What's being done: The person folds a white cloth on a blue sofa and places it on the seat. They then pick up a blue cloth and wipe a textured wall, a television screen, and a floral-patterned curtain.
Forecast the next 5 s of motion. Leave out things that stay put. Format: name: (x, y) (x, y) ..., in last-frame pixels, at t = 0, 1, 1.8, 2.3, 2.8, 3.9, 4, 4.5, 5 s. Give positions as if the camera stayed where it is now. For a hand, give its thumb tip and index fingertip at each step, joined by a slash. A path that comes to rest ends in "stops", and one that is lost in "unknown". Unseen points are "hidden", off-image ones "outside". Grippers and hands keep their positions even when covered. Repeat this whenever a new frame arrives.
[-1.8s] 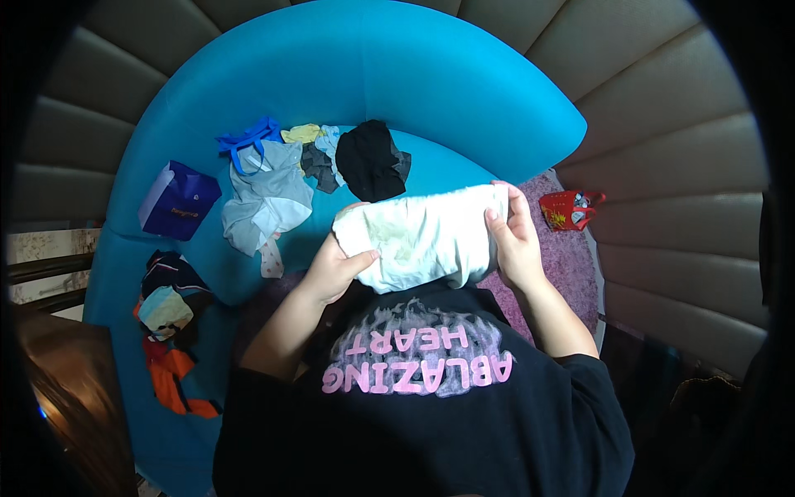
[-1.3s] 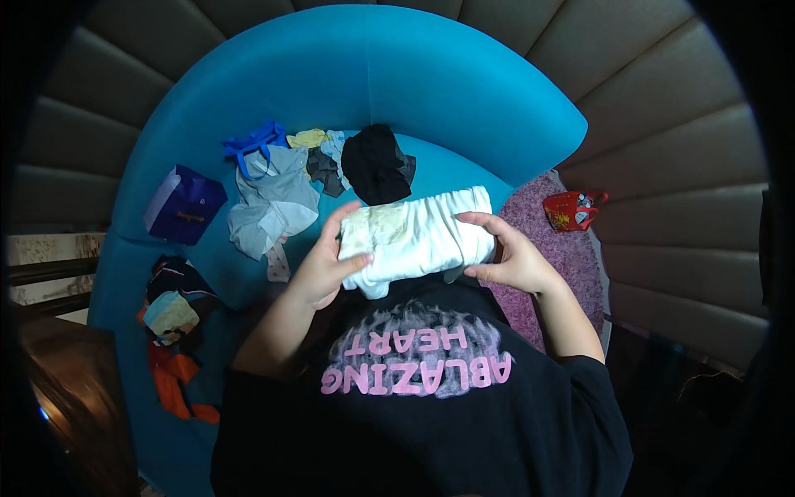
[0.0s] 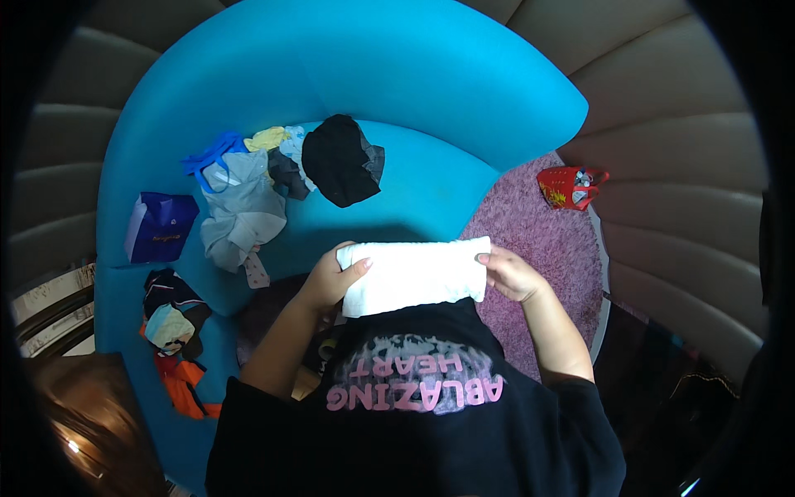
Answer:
white folded cloth: (414, 275) (439, 214) (448, 228) (442, 221) (446, 225) (435, 212) stops
left hand: (371, 265)/(372, 254) (385, 239)/(397, 231) (419, 229)/(412, 218) (413, 217)/(401, 209) (414, 216)/(399, 211) (441, 231)/(431, 199) (436, 228)/(421, 195) (436, 232)/(425, 198) (414, 254)/(388, 225)
right hand: (473, 263)/(459, 248) (496, 240)/(480, 232) (477, 239)/(489, 231) (474, 226)/(485, 213) (480, 222)/(496, 207) (458, 221)/(467, 194) (465, 218)/(480, 191) (447, 226)/(451, 200) (464, 248)/(482, 222)

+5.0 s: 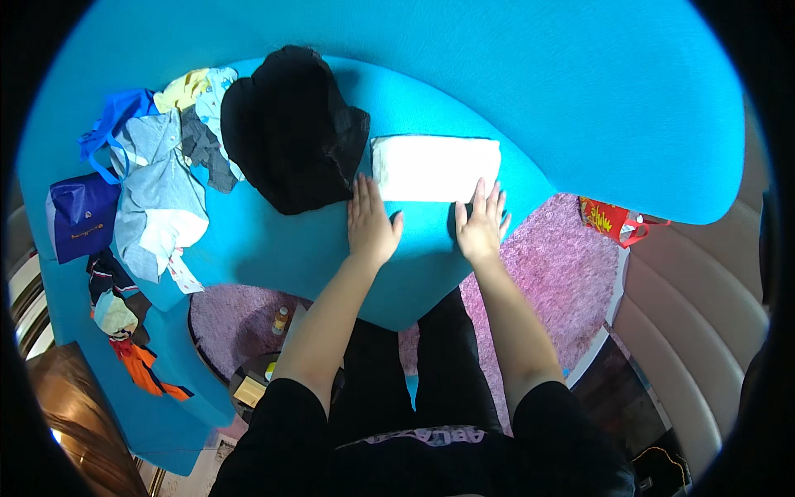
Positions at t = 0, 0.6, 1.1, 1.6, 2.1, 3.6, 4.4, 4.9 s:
blue fleece garment with animal print: hidden hidden hidden (427, 466) (427, 466) (427, 466) (440, 461) (440, 453)
gray drawstring shorts: hidden hidden hidden (412, 453) (412, 453) (412, 453) (434, 454) (449, 441)
left hand: (398, 213)/(367, 179) (396, 338)/(371, 308) (390, 410)/(367, 385) (404, 483)/(397, 475) (471, 475)/(465, 470) (448, 450)/(442, 453) (466, 441)/(459, 432) (462, 438)/(464, 430)
right hand: (457, 208)/(479, 180) (445, 319)/(439, 293) (413, 417)/(402, 404) outside outside (432, 444)/(425, 442) (452, 450)/(450, 448) (443, 453)/(441, 452)

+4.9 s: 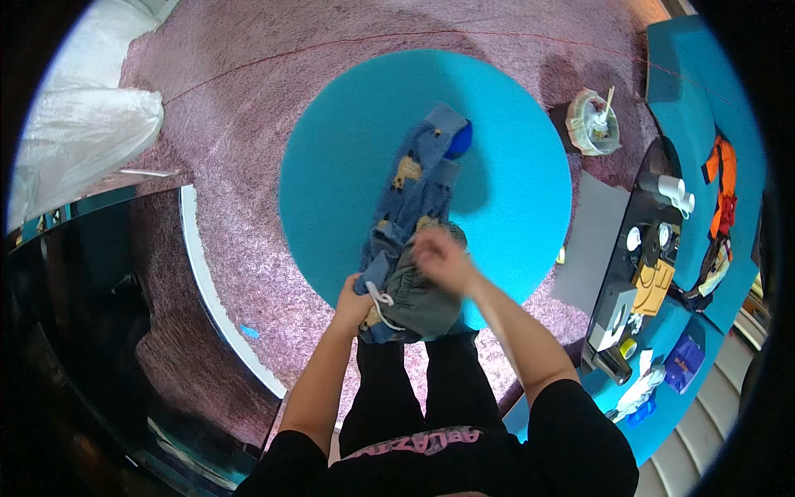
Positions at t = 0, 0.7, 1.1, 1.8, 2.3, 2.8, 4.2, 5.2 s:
blue fleece garment with animal print: (404, 217) (410, 216) (424, 265) (441, 489) outside (548, 479) (590, 452) (588, 435)
gray drawstring shorts: (425, 292) (398, 287) (396, 349) (499, 448) outside (522, 479) (563, 472) (563, 447)
bright blue cloth: (461, 140) (462, 259) hidden hidden hidden hidden outside (616, 485)
left hand: (381, 290)/(365, 274) (360, 319)/(373, 319) (390, 341)/(410, 337) outside outside outside (614, 473)/(610, 476) (624, 457)/(621, 457)
right hand: (420, 260)/(414, 241) (465, 256)/(470, 255) (393, 429)/(400, 381) outside outside outside (588, 492)/(586, 493) (599, 478)/(601, 476)

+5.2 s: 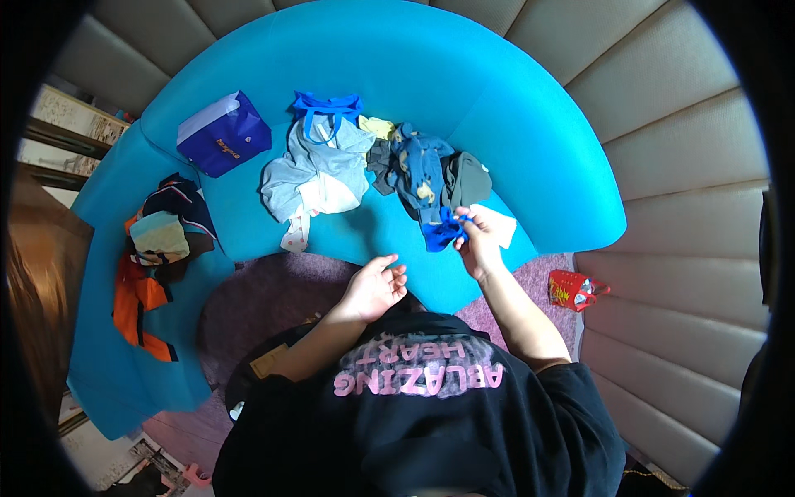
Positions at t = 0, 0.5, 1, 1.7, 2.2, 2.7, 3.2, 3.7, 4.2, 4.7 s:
bright blue cloth: (443, 230) (457, 266) (510, 344) (566, 455) (575, 462) (636, 437) (660, 434) (661, 436) (672, 433) (671, 424)
left hand: (387, 258)/(394, 258) (444, 255)/(447, 251) (509, 308)/(511, 305) (572, 450)/(574, 446) (592, 454)/(593, 452) (643, 426)/(642, 426) (673, 419)/(672, 421) (674, 423)/(674, 425) (681, 421)/(682, 419) (674, 430)/(670, 431)
right hand: (462, 219)/(458, 210) (470, 274)/(477, 240) (529, 326)/(522, 327) (572, 458)/(569, 456) (567, 471)/(566, 467) (635, 445)/(632, 443) (654, 438)/(660, 437) (657, 441)/(657, 439) (670, 441)/(669, 440) (666, 424)/(665, 424)

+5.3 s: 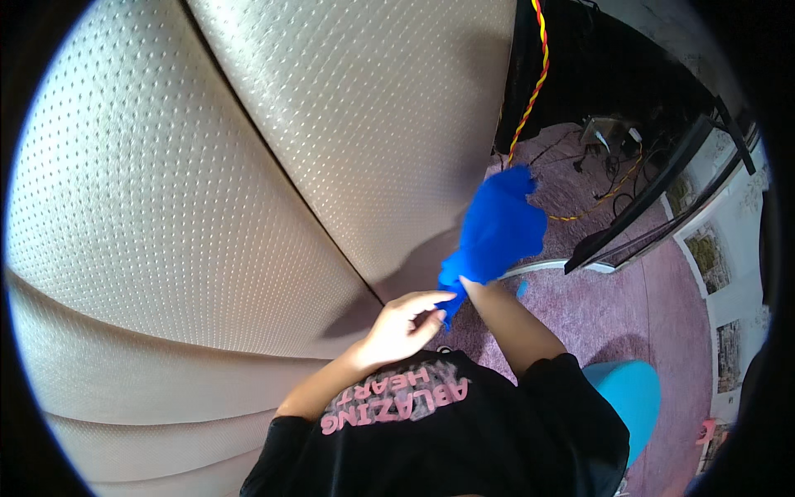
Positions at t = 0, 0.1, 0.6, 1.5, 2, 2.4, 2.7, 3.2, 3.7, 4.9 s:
bright blue cloth: (499, 230) (466, 207) (452, 200) (436, 129) (372, 242) (366, 247) (372, 279) (379, 271) (476, 203) (315, 278)
left hand: (440, 316)/(451, 296) (423, 305)/(431, 290) (412, 301)/(415, 294) (385, 298)/(388, 291) (352, 328)/(353, 323) (354, 332)/(355, 327) (359, 334)/(359, 329) (366, 336)/(368, 331) (376, 333)/(378, 328) (340, 345)/(339, 341)
right hand: (437, 236)/(438, 228) (420, 224)/(424, 215) (416, 218)/(426, 192) (378, 164)/(375, 141) (335, 260)/(320, 249) (338, 238)/(308, 232) (349, 298)/(336, 272) (351, 284)/(341, 269) (439, 204)/(455, 185) (298, 313)/(277, 288)

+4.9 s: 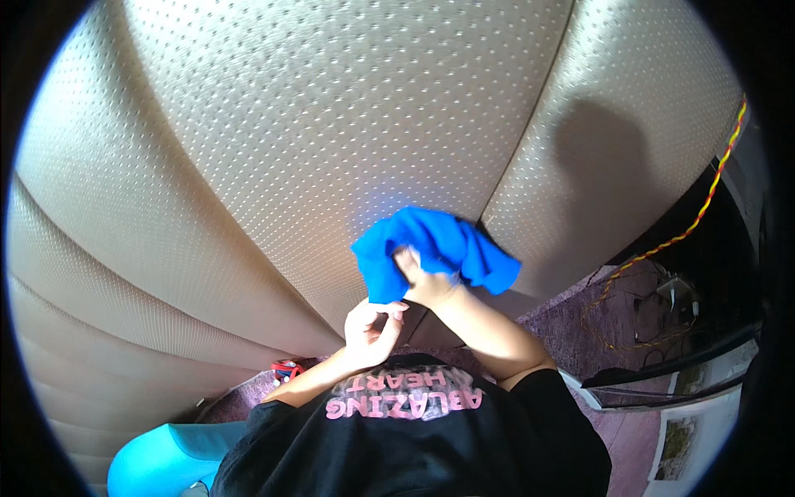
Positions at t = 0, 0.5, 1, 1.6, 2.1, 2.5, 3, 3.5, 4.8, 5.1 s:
bright blue cloth: (426, 246) (404, 215) (464, 197) (339, 283) (330, 228) (353, 305) (366, 278) (373, 280) (231, 225) (181, 258)
left hand: (399, 313)/(403, 309) (398, 314)/(401, 302) (384, 311)/(388, 306) (323, 315)/(322, 314) (302, 324)/(302, 323) (331, 331)/(333, 327) (352, 337)/(354, 333) (361, 340)/(344, 311) (226, 339)/(217, 318) (232, 344)/(226, 328)
right hand: (388, 265)/(391, 233) (352, 243)/(349, 219) (403, 211)/(433, 165) (329, 295)/(327, 290) (293, 237)/(294, 222) (337, 309)/(330, 299) (342, 296)/(336, 287) (348, 318)/(340, 308) (224, 229)/(220, 188) (172, 277)/(180, 269)

